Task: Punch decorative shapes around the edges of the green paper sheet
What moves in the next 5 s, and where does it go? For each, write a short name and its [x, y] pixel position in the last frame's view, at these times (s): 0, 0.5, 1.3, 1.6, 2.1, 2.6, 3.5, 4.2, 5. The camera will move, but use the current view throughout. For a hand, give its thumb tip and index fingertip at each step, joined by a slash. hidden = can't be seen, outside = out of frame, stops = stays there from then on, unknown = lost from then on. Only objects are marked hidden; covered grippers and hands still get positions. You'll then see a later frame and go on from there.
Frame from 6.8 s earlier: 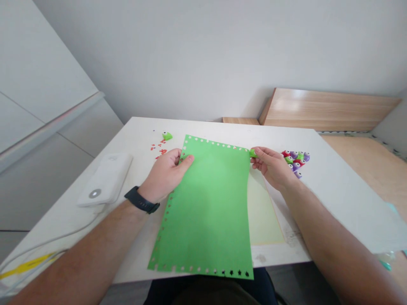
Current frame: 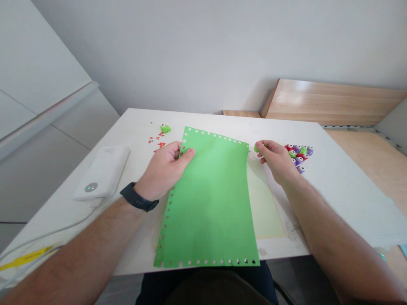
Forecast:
right hand: [255, 143]/[256, 146] [255, 144]/[255, 146] [254, 145]/[255, 146] [253, 145]/[254, 147] [254, 147]/[255, 142] [253, 155]/[254, 145] [255, 154]/[254, 145] [256, 152]/[257, 140] [253, 155]/[252, 149]

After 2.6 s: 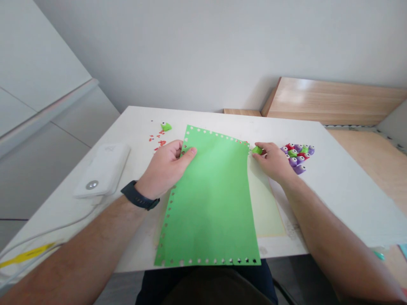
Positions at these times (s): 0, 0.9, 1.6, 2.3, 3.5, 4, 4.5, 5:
right hand: [254, 154]/[255, 144] [256, 153]/[255, 144] [257, 151]/[258, 139] [254, 154]/[253, 148] [265, 144]/[256, 141] [260, 147]/[252, 142] stops

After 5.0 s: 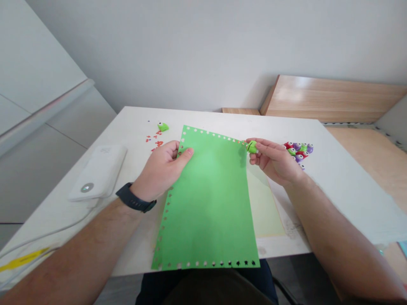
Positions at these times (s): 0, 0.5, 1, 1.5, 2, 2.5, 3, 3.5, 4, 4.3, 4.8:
green paper sheet: [209, 195] [209, 195] [212, 196] [212, 219] [211, 218] [211, 220] stops
green frog-shaped craft punch: [252, 147] [256, 145] [252, 150] [242, 158] stops
left hand: [196, 151]/[190, 157] [196, 150]/[190, 157] [197, 152]/[191, 158] [195, 153]/[191, 144] [201, 160]/[202, 164] stops
right hand: [256, 144]/[250, 143] [256, 140]/[258, 144] [253, 142]/[253, 148] [245, 153]/[243, 156] [244, 151]/[243, 155] [243, 155]/[241, 151] stops

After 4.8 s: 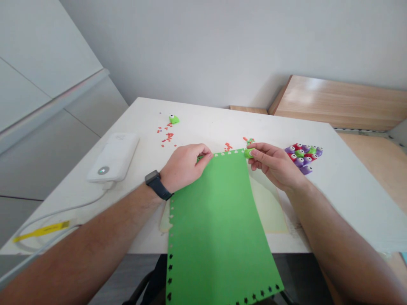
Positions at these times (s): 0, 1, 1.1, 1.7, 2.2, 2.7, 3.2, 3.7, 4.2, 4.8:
green frog-shaped craft punch: [249, 153] [250, 153] [249, 154] [247, 156] [247, 157] [233, 163] [237, 165] [245, 158] stops
right hand: [252, 152]/[249, 149] [253, 152]/[250, 149] [253, 152]/[250, 149] [249, 155]/[247, 152] [247, 160]/[245, 152] [241, 163]/[240, 159] [234, 170]/[235, 163] [244, 162]/[243, 154] stops

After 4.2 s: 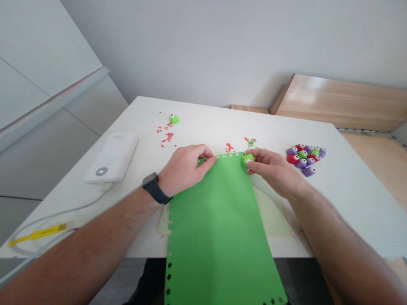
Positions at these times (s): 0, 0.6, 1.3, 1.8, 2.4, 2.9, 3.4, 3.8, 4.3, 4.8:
left hand: [216, 158]/[213, 162] [219, 161]/[210, 163] [219, 161]/[210, 164] [219, 161]/[210, 164] [219, 162]/[210, 164] [219, 162]/[210, 164] [219, 162]/[210, 164] [220, 162]/[210, 164] [226, 167]/[209, 165] [223, 164]/[209, 164]
right hand: [246, 163]/[243, 156] [247, 165]/[244, 157] [244, 165]/[241, 156] [242, 167]/[239, 159] [240, 167]/[239, 160] stops

